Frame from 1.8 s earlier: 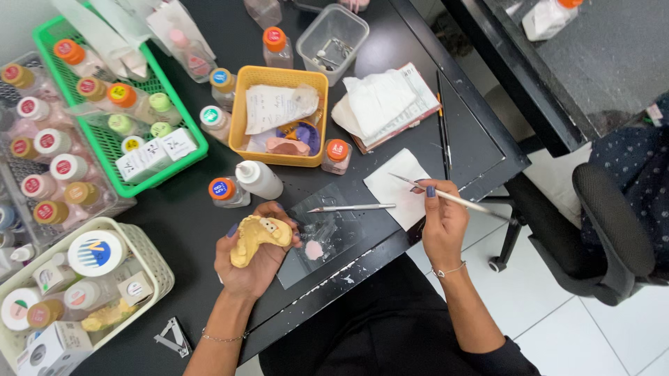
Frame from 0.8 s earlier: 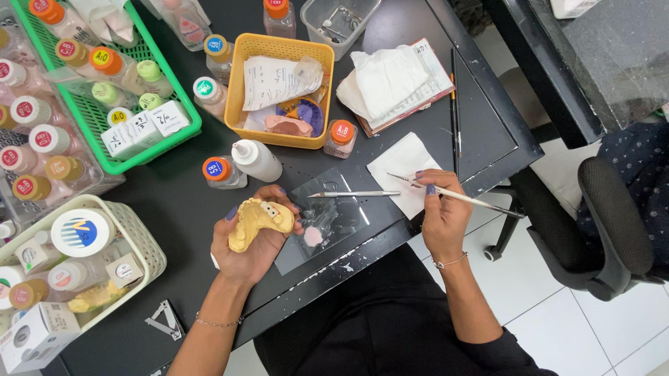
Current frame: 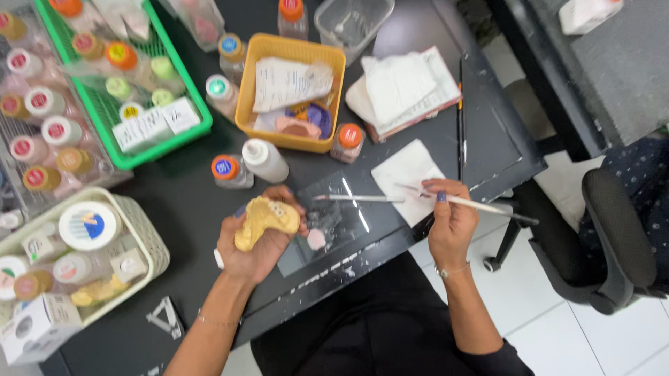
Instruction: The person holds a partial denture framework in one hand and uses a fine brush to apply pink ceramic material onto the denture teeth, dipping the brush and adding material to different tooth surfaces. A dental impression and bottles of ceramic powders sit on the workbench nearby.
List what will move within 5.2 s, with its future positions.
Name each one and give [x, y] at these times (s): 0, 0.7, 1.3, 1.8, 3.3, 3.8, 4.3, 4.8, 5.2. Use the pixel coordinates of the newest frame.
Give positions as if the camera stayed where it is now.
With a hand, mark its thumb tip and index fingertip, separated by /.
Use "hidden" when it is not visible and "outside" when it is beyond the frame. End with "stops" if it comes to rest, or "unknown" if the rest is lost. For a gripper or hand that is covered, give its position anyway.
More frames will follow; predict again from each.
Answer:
small ivory dental bridge: [278, 210] [282, 209] [279, 222] [280, 221] [281, 220] [280, 215] [288, 220] stops
white-handled fine brush: [466, 203] [405, 200] [406, 188] [402, 183] stops
black fine brush with silver ferrule: [463, 108] [463, 108] [463, 108] [467, 123] [507, 115] hidden [425, 238] [412, 200] [388, 201]
right hand: [442, 194]/[433, 191] [405, 210]/[410, 199] [422, 214]/[421, 207] [470, 181]/[472, 169] [490, 123]/[494, 115] [474, 358]/[468, 332] [398, 205]/[386, 191] [381, 190]/[376, 184] [368, 190]/[368, 183]

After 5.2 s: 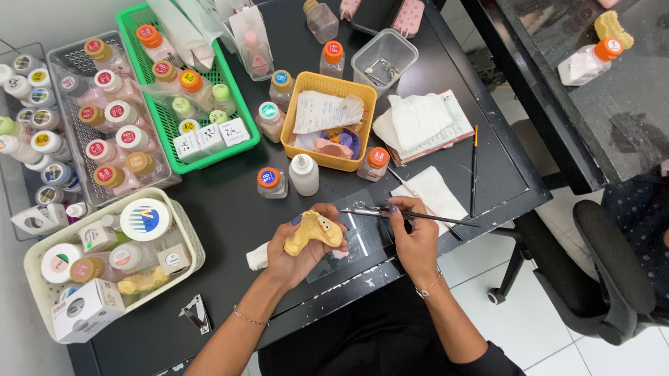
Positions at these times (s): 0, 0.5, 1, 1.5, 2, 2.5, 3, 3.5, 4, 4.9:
yellow dental cast: [310, 229] [303, 230] [313, 244] [318, 243] [319, 243] [315, 235] [315, 227] [320, 234] [323, 228] [271, 230]
small ivory dental bridge: [325, 225] [317, 224] [328, 241] [333, 240] [334, 241] [329, 230] [327, 219] [334, 221] [336, 217] [361, 234]
black fine brush with silver ferrule: [417, 215] [415, 227] [411, 235] [410, 236] [467, 238] [468, 235] [375, 256] [361, 247] [365, 240] [393, 257]
left hand: [294, 223]/[333, 214] [285, 224]/[325, 213] [298, 244]/[335, 227] [303, 244]/[339, 230] [303, 242]/[341, 230] [297, 235]/[335, 218] [310, 253]/[323, 200] [332, 262]/[330, 205] [337, 254]/[334, 209] [257, 231]/[262, 222]
right hand: [393, 209]/[392, 202] [389, 221]/[389, 211] [390, 227]/[388, 218] [391, 229]/[389, 223] [443, 215]/[441, 209] [443, 212]/[441, 209] [349, 240]/[355, 221] [338, 229]/[338, 217] [341, 221]/[341, 209] [363, 239]/[366, 229]

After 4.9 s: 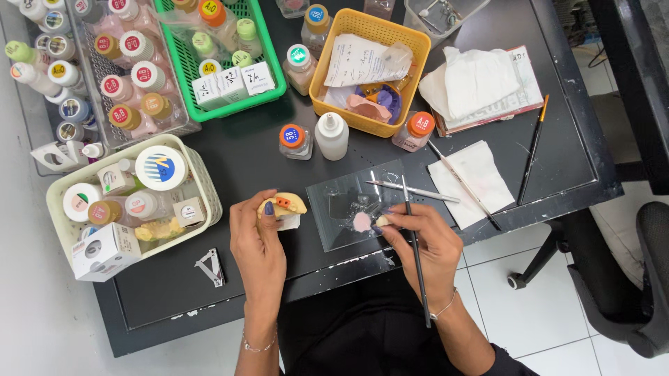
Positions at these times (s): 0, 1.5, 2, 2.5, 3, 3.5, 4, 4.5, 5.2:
yellow dental cast: [282, 204] [261, 200] stops
small ivory dental bridge: [383, 220] [382, 241] [365, 244] [369, 247] [339, 251] [331, 244] [369, 254] [369, 249] [362, 218]
black fine brush with silver ferrule: [416, 253] [420, 270] [405, 287] [441, 273] [446, 252] [434, 255] [447, 249] outside [493, 238]
left hand: [267, 205]/[274, 194] [378, 248]/[371, 224] [353, 247]/[355, 231] [363, 249]/[366, 234] [333, 253]/[332, 243] [322, 248]/[322, 237] [360, 255]/[362, 249] [360, 248]/[364, 239] [348, 222]/[358, 217]
right hand: [384, 227]/[390, 216] [380, 247]/[401, 243] [376, 258]/[385, 254] [415, 231]/[418, 212] [433, 219]/[437, 209] [422, 227]/[420, 218] [431, 217]/[437, 214] outside [447, 203]/[447, 196]

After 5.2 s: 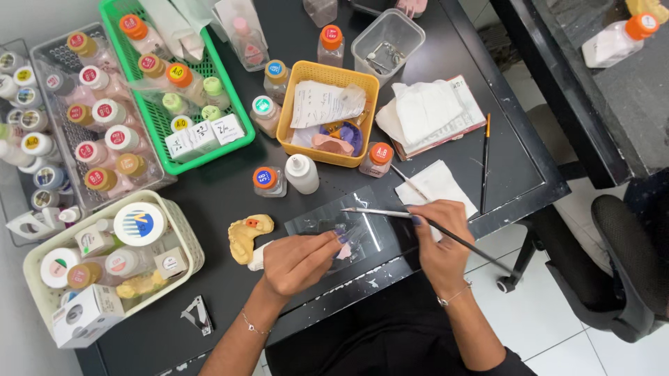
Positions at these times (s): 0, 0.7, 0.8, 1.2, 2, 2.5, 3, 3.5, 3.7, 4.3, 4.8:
small ivory dental bridge: [341, 239] [337, 229] [336, 228] [334, 222] [328, 210] [327, 221] [322, 227] [331, 225] [330, 222] [320, 236] [309, 218]
black fine brush with silver ferrule: [460, 241] [445, 222] [471, 225] [476, 227] [485, 222] [494, 240] [433, 266] [437, 259] [431, 250] [417, 241] [372, 258]
left hand: [329, 245]/[336, 239] [337, 245]/[344, 236] [335, 241]/[340, 233] [323, 224]/[332, 213] [326, 219]/[327, 202] [329, 236]/[327, 212] [320, 237]/[320, 217] [327, 246]/[325, 217] [328, 257]/[326, 213] [329, 264]/[337, 228] [299, 211]/[327, 185]
right hand: [416, 216]/[415, 209] [405, 208]/[402, 202] [432, 202]/[432, 196] [446, 212]/[445, 199] [452, 200]/[448, 194] [459, 213]/[461, 203] [414, 242]/[420, 232] [421, 238]/[423, 224] [414, 232]/[419, 218] [402, 224]/[406, 210] [346, 243]/[355, 231]

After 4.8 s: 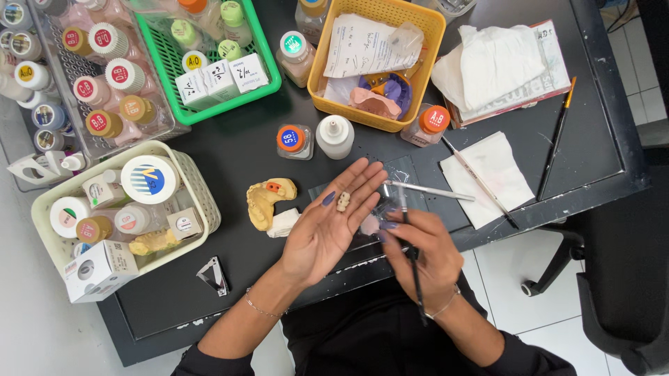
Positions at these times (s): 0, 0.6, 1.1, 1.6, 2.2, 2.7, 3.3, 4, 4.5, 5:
small ivory dental bridge: [343, 202] [402, 215] [414, 221] [411, 221] [398, 224] [388, 225] [373, 222] [366, 218] [365, 240] [364, 259]
black fine brush with silver ferrule: [413, 256] [438, 254] [450, 255] [447, 252] [440, 252] [435, 255] [410, 257] [465, 231] [476, 258] [451, 285]
left hand: [333, 195]/[366, 162] [326, 191]/[345, 161] [351, 244]/[352, 195] [353, 261]/[339, 209] [353, 267]/[323, 226] [348, 229]/[327, 217] [372, 231]/[375, 204] [355, 217]/[370, 203] [361, 256]/[372, 223] [358, 275]/[369, 242]
right hand: [382, 232]/[397, 223] [396, 232]/[429, 221] [409, 239]/[445, 228] [407, 237]/[442, 228] [398, 241]/[433, 228] [390, 243]/[422, 226] [377, 237]/[394, 226] [424, 211]/[426, 202] [445, 240]/[441, 225] [434, 294]/[437, 277]

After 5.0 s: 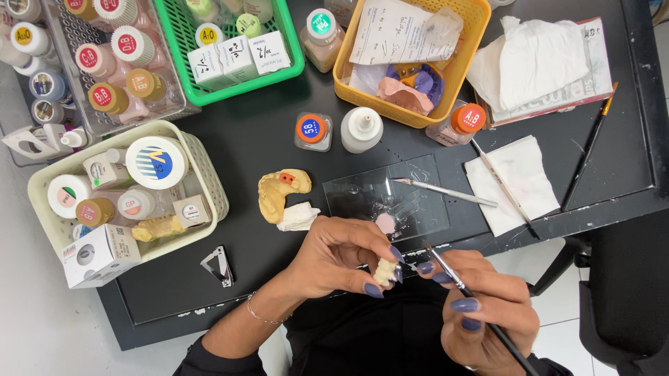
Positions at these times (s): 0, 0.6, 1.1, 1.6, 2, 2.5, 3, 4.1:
small ivory dental bridge: [385, 272] [385, 268] [389, 269] [389, 273] [387, 267] [381, 261] [379, 249] [389, 263]
black fine brush with silver ferrule: [483, 311] [482, 320] [486, 321] [485, 320] [517, 266] [508, 260] [509, 277] [490, 303]
left hand: [377, 288]/[391, 254] [379, 286]/[387, 254] [377, 285]/[392, 254] [376, 281]/[392, 257] [373, 274]/[389, 251] [366, 265]/[390, 246] [356, 246]/[392, 240] [372, 275]/[392, 240]
right hand: [464, 320]/[467, 300] [494, 333]/[476, 314] [497, 340]/[475, 311] [495, 337]/[474, 310] [483, 245]/[483, 239] [463, 238]/[465, 229] [466, 250]/[464, 235] [469, 294]/[468, 275]

